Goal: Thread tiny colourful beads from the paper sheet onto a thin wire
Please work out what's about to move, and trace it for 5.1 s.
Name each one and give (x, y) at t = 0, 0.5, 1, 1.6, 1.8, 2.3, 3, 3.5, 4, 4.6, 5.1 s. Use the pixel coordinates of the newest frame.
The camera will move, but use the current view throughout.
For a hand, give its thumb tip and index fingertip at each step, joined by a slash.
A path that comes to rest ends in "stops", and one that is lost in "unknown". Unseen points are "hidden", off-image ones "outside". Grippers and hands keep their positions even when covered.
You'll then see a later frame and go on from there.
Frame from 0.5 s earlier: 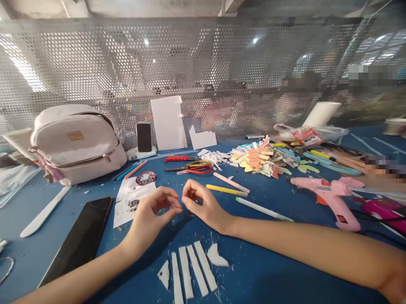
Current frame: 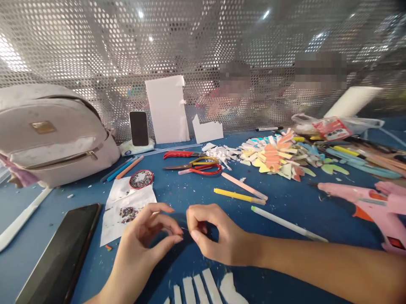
thin beading wire: (185, 230) (188, 241) (189, 240) (187, 240) hidden hidden hidden hidden (192, 234) (194, 218) (194, 224)
left hand: (179, 233)/(171, 213) (178, 235)/(169, 215) (177, 236)/(171, 218) (178, 235)/(180, 227) (177, 236)/(181, 229) stops
right hand: (194, 234)/(205, 238) (198, 245)/(207, 246) (197, 242)/(206, 244) (196, 244)/(203, 245) (192, 246)/(199, 244) (180, 244)/(187, 239) (178, 246)/(185, 243) (186, 224)/(185, 225) (182, 224)/(182, 227) (185, 207)/(191, 211) (186, 207)/(193, 212)

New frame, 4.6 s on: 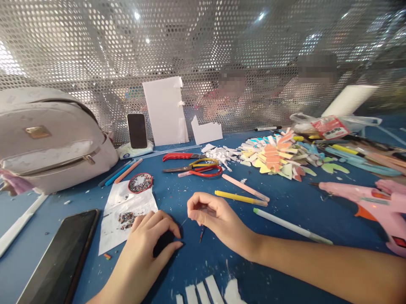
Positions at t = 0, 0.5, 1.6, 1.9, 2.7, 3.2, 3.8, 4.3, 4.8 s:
thin beading wire: (195, 223) (196, 229) (180, 229) (180, 229) (179, 237) (179, 239) (179, 239) (179, 240) (179, 251)
tiny bead: hidden hidden hidden hidden (172, 241) (173, 245) (173, 244) (171, 244) (176, 253)
left hand: (178, 237)/(178, 241) (150, 209)/(153, 213) (149, 212)/(151, 219) (150, 210)/(150, 218) (169, 238)/(167, 237) (170, 243)/(166, 237) (170, 242)/(165, 236) (167, 239)/(162, 233) (170, 248)/(166, 240)
right hand: (186, 212)/(192, 216) (187, 212)/(194, 216) (179, 233)/(190, 229) (179, 233)/(190, 229) (182, 236)/(190, 234) (182, 238)/(189, 236) (183, 239)/(190, 237) (184, 239)/(189, 237) (181, 255)/(187, 250)

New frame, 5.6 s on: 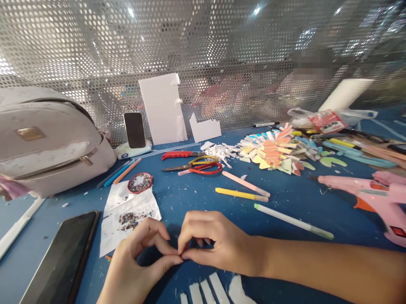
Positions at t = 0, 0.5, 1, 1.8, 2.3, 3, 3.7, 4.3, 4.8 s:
thin beading wire: (181, 256) (182, 242) (181, 241) (183, 235) (183, 234) (182, 238) (181, 238) (182, 238) (184, 235)
tiny bead: (180, 248) (180, 246) (178, 244) (176, 246) (176, 246) (175, 244) (174, 242) (177, 242) (178, 240)
left hand: (179, 250)/(166, 244) (173, 245)/(169, 241) (170, 243)/(167, 236) (168, 241)/(162, 230) (168, 240)/(162, 230) (169, 238)/(161, 228) (167, 237)/(165, 236) (168, 239)/(172, 242) (172, 240)/(175, 241)
right hand: (185, 253)/(181, 258) (188, 241)/(189, 238) (184, 240)/(184, 240) (194, 229)/(197, 231) (194, 230)/(198, 233) (194, 233)/(196, 234) (193, 235)/(192, 236) (192, 233)/(191, 235) (194, 233)/(194, 233)

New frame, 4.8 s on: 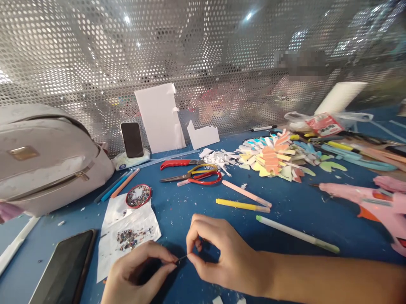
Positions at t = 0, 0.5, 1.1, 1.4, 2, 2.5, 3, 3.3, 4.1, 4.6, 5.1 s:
thin beading wire: (183, 258) (185, 265) (182, 268) (184, 270) hidden hidden hidden hidden (181, 275) (179, 252) (178, 253)
tiny bead: (178, 262) (183, 269) (179, 270) (181, 271) hidden hidden hidden hidden hidden hidden hidden
left hand: (171, 261)/(174, 263) (178, 268)/(180, 277) (174, 267)/(173, 278) (175, 269)/(175, 273) (185, 279)/(179, 290) (182, 276)/(180, 290) outside (186, 296)/outside outside (142, 225)/(143, 231) (142, 230)/(142, 237)
right hand: (194, 254)/(194, 255) (192, 259)/(192, 261) (192, 264)/(193, 266) (192, 266)/(194, 268) (186, 283)/(183, 285) (190, 280)/(187, 285) (192, 267)/(189, 261) (195, 264)/(187, 279) (179, 273)/(187, 274) (183, 242)/(190, 241) (182, 244)/(189, 243)

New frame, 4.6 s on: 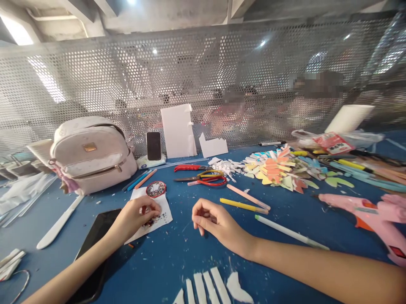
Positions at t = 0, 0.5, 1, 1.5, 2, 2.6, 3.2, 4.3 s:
thin beading wire: (188, 225) (187, 226) (188, 226) (190, 226) (190, 230) (190, 230) (189, 230) (189, 239)
tiny bead: hidden hidden hidden (183, 229) (184, 238) (184, 237) (183, 236) (186, 241)
left hand: (160, 209)/(160, 215) (160, 213)/(159, 219) (162, 204)/(159, 210) (184, 229)/(175, 230) (182, 237)/(178, 231) (181, 237)/(179, 232) (179, 232)/(178, 231) (183, 238)/(181, 238)
right hand: (192, 217)/(197, 221) (191, 218)/(196, 222) (191, 218)/(196, 222) (196, 218)/(200, 224) (196, 223)/(200, 229) (196, 224)/(200, 228) (196, 224)/(200, 228) (194, 238)/(195, 241)

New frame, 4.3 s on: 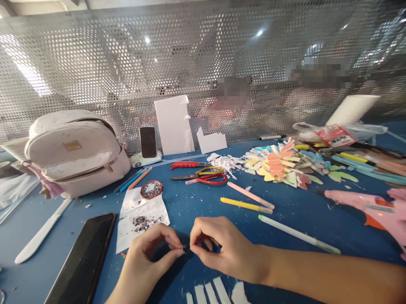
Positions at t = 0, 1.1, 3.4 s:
left hand: (181, 247)/(179, 247) (179, 249)/(174, 240) unknown
right hand: (194, 246)/(195, 250) (201, 239)/(205, 240) (204, 245)/(206, 247)

